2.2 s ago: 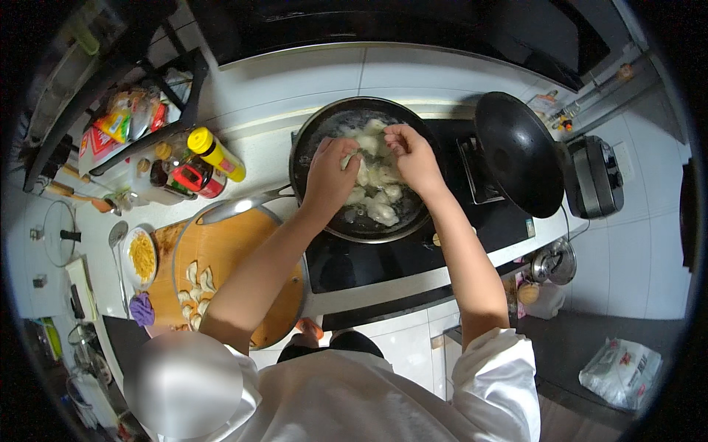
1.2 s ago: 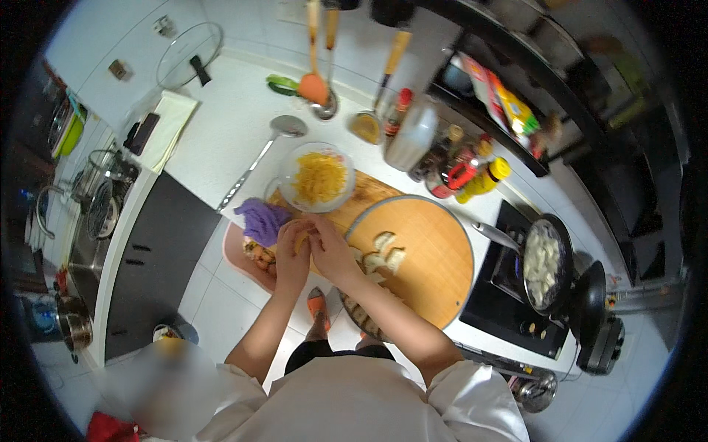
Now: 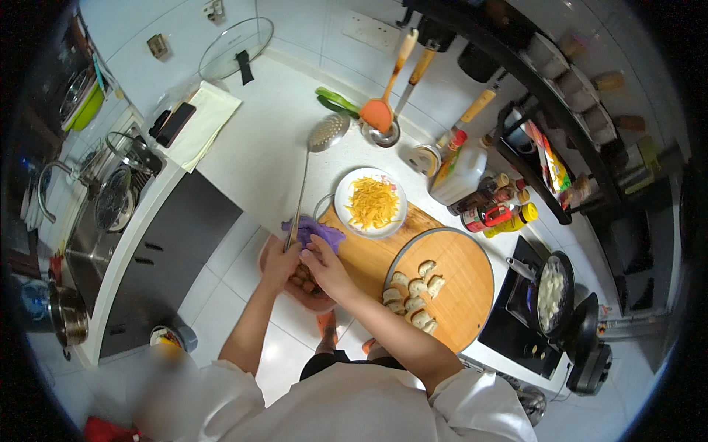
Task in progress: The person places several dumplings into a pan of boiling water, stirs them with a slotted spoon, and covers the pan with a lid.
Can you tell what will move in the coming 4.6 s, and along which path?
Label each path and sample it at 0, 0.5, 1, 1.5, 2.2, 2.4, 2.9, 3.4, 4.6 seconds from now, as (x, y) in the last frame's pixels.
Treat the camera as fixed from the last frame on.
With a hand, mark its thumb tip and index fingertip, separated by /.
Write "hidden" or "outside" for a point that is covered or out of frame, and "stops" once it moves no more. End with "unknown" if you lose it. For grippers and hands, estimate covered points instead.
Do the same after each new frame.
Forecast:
long metal slotted spoon: (308, 166) (501, 234) (572, 315) (569, 336) (552, 314) (554, 307) (558, 303) (556, 320) (553, 306)
left hand: (297, 244)/(295, 249) (443, 313)/(447, 309) (525, 325)/(527, 321) (530, 307)/(538, 297) (533, 297)/(540, 288) (527, 286)/(535, 275) (505, 272)/(515, 255) stops
right hand: (305, 253)/(311, 238) (460, 303)/(455, 294) (549, 369)/(554, 360) (561, 382)/(567, 367) (541, 361)/(549, 341) (543, 351)/(551, 333) (546, 343)/(554, 327) (544, 362)/(551, 346) (542, 346)/(552, 329)

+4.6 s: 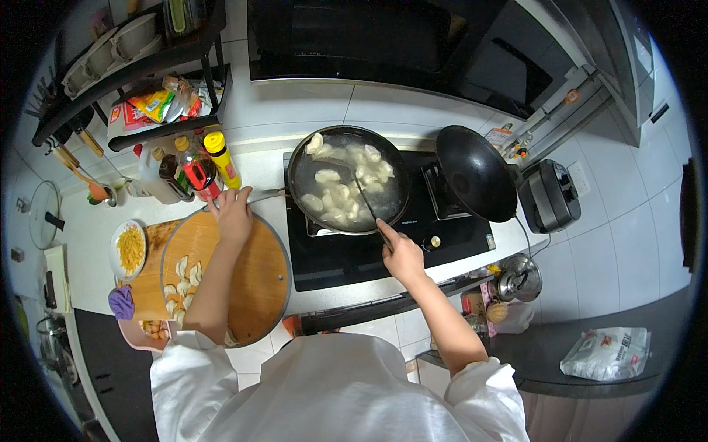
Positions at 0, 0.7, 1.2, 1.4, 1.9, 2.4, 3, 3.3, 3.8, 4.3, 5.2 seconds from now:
long metal slotted spoon: (361, 193) (370, 212) (377, 229) (385, 207) (404, 183) (398, 191) (375, 179) (377, 193) (408, 208) (390, 236) (369, 230)
left hand: (245, 209)/(248, 191) (245, 208)/(248, 190) (244, 209)/(248, 191) (246, 209)/(248, 191) (244, 210)/(248, 190) (266, 221)/(269, 199) (282, 237)/(282, 215) (290, 244)/(291, 222) (284, 244)/(284, 226) (277, 242)/(278, 222) (271, 237)/(272, 216)
right hand: (389, 249)/(381, 221) (388, 253)/(385, 232) (396, 259)/(389, 240) (405, 262)/(404, 236) (420, 259)/(423, 227) (412, 253)/(413, 225) (396, 234)/(391, 209) (405, 249)/(398, 222) (443, 269)/(439, 239) (442, 303)/(432, 274) (413, 290)/(402, 263)

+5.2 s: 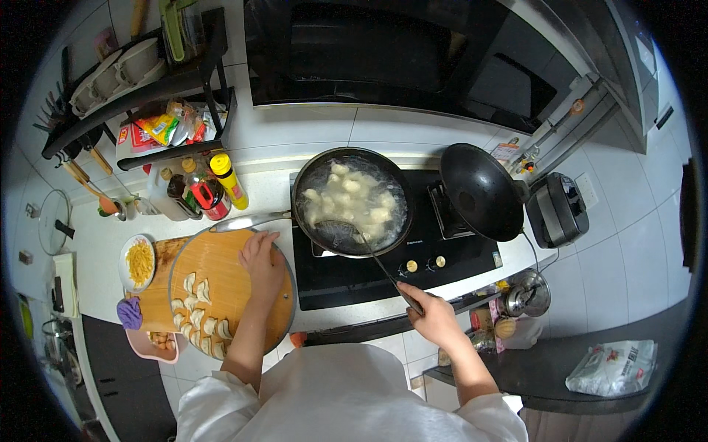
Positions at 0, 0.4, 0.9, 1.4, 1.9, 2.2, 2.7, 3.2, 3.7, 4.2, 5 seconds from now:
long metal slotted spoon: (372, 253) (366, 229) (380, 206) (370, 230) (374, 247) (395, 225) (430, 252) (419, 272) (408, 271) (373, 229) (380, 219)
left hand: (276, 258)/(277, 237) (276, 256)/(275, 236) (272, 254)/(271, 236) (245, 227)/(243, 209) (242, 225)/(240, 208) (241, 222)/(238, 207) (253, 223)/(242, 214) stops
right hand: (414, 312)/(404, 285) (403, 286)/(393, 259) (402, 263)/(398, 237) (384, 277)/(383, 255) (397, 280)/(392, 261) (412, 280)/(412, 256) (464, 304)/(458, 274) (461, 318)/(449, 294) (428, 297)/(417, 274) (409, 279)/(397, 253) (407, 278)/(401, 253)

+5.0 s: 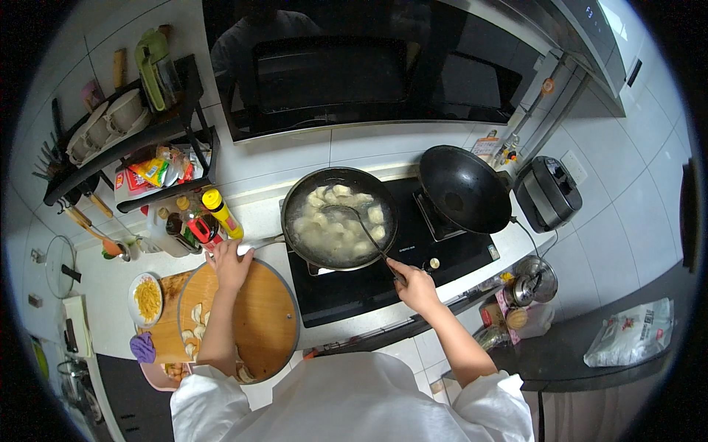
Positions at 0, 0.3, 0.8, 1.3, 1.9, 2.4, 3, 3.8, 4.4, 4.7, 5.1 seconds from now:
long metal slotted spoon: (365, 231) (370, 245) (380, 232) (346, 252) (368, 240) (385, 227) (385, 226) (357, 231) (358, 256) (384, 239) (395, 237)
right hand: (400, 283)/(390, 260) (408, 297)/(397, 274) (420, 295)/(417, 268) (383, 278)/(374, 268) (398, 272)/(391, 261) (413, 292)/(413, 266) (414, 295)/(410, 267) (381, 261)/(375, 250) (396, 289)/(389, 272) (415, 293)/(413, 269) (457, 298)/(443, 271)

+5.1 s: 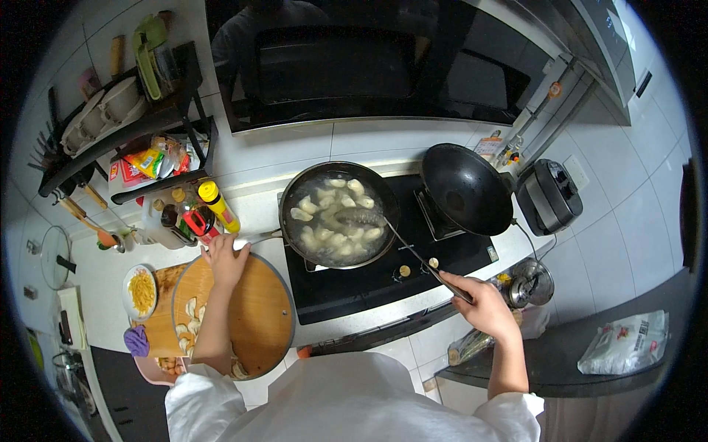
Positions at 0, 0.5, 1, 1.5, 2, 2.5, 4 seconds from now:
long metal slotted spoon: (398, 238) (384, 263) (368, 254) (357, 232) (366, 218) (367, 239) (362, 220)
right hand: (459, 303)/(446, 274) (452, 315)/(434, 292) (421, 299)/(405, 278) (401, 280)/(388, 256) (394, 271)/(388, 247) (408, 297)/(396, 272) (396, 273)/(387, 249)

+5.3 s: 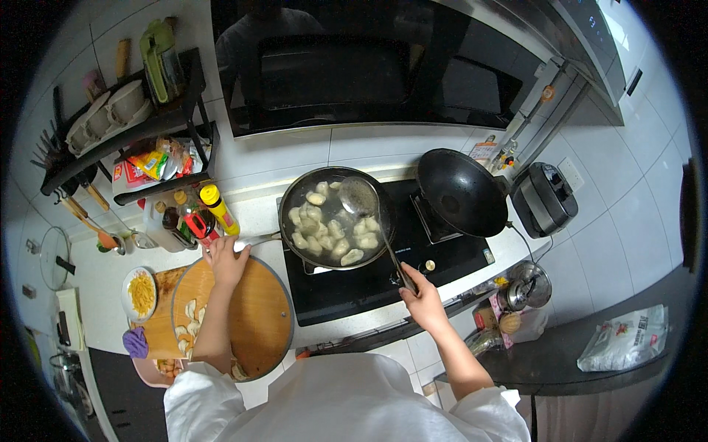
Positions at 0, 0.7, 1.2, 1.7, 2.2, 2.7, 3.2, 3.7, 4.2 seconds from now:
long metal slotted spoon: (383, 231) (383, 231) (379, 228) (367, 225) (368, 231) (367, 236) (370, 228) stops
left hand: (247, 250)/(234, 240) (253, 252)/(242, 238) (317, 276)/(313, 261) (306, 273)/(303, 258) (250, 253)/(242, 234) (256, 252)/(240, 244) (255, 252)/(240, 244) (291, 264)/(283, 243) (323, 283)/(318, 265)
right hand: (401, 292)/(403, 266) (400, 298)/(402, 272) (395, 294)/(399, 268) (388, 301)/(391, 274) (389, 299)/(391, 273) (383, 306)/(388, 279) (383, 304)/(390, 276) stops

